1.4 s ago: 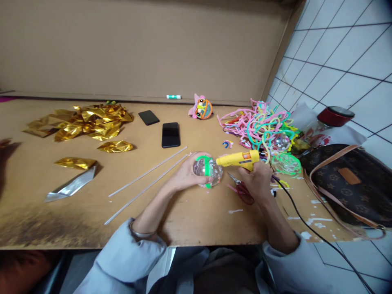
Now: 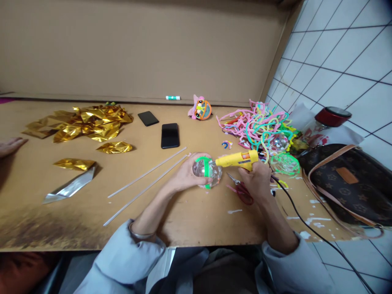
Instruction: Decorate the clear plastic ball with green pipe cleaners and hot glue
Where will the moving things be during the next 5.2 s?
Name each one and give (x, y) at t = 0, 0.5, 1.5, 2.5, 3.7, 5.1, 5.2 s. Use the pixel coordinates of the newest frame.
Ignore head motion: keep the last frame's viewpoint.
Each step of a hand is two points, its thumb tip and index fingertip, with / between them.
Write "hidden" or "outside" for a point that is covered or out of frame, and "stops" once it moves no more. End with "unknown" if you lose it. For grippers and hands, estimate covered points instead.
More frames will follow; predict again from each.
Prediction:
right hand: (242, 166)/(242, 167) (244, 166)/(241, 165) (242, 166)/(243, 168) (238, 160)/(246, 161) (223, 167)/(215, 169) (219, 182)/(211, 182) (219, 181)/(211, 181)

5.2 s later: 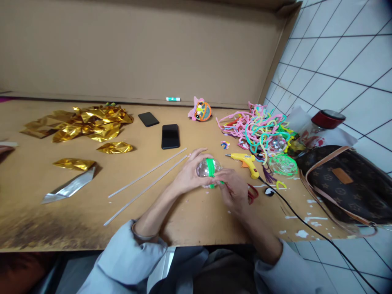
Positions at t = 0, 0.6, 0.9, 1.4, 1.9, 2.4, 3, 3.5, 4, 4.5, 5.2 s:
left hand: (216, 180)/(213, 160) (218, 180)/(214, 161) (217, 179)/(214, 161) (217, 179)/(216, 163) (216, 178)/(212, 157) (216, 178)/(214, 164) (217, 189)/(215, 164) stops
right hand: (219, 181)/(212, 181) (220, 179)/(213, 180) (220, 179)/(212, 180) (220, 179)/(211, 178) (221, 178)/(212, 178) (220, 179)/(211, 179) (220, 179)/(213, 179) (221, 175)/(215, 176) (218, 167)/(213, 165) (217, 166)/(210, 168) (215, 163)/(214, 165)

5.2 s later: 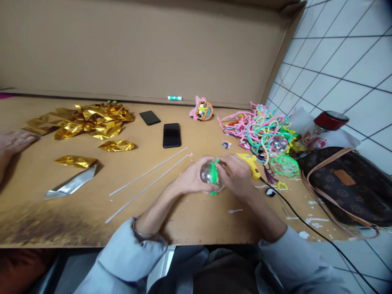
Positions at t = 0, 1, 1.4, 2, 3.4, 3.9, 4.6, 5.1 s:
clear plastic ball with green pipe cleaners: (213, 176) (213, 176) (212, 175) (213, 175) (209, 169) stops
yellow hot glue gun: (248, 160) (248, 160) (248, 160) (248, 160) (248, 159) (247, 159) (241, 147) (238, 150)
left hand: (217, 189)/(217, 162) (218, 189)/(217, 162) (218, 187)/(217, 164) (218, 188)/(218, 165) (215, 176)/(207, 156) stops
right hand: (217, 163)/(216, 165) (220, 163)/(215, 165) (216, 167)/(211, 163) (222, 167)/(217, 171) (246, 153)/(246, 152) (243, 164)/(252, 163) (241, 157)/(246, 152) (239, 159)/(243, 155)

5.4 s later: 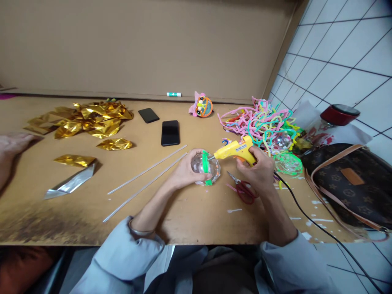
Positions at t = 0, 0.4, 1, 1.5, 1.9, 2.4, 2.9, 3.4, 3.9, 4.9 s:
right hand: (239, 158)/(243, 155) (240, 158)/(244, 157) (240, 158)/(244, 159) (240, 158)/(245, 161) stops

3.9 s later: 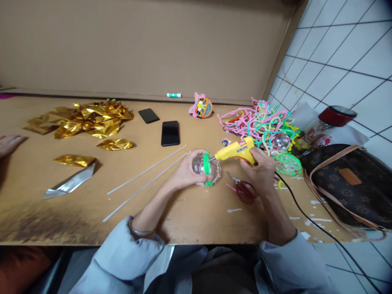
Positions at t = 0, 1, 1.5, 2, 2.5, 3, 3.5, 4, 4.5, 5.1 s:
yellow hot glue gun: (238, 149) (240, 147) (244, 154) (247, 158) stops
right hand: (244, 158)/(247, 163) (240, 157)/(246, 162) (244, 160)/(248, 161) (244, 155)/(247, 153) (211, 155)/(207, 157) (218, 159)/(213, 162) (217, 164)/(213, 166) (217, 165)/(213, 167) (216, 166)/(212, 169) (217, 167)/(213, 171)

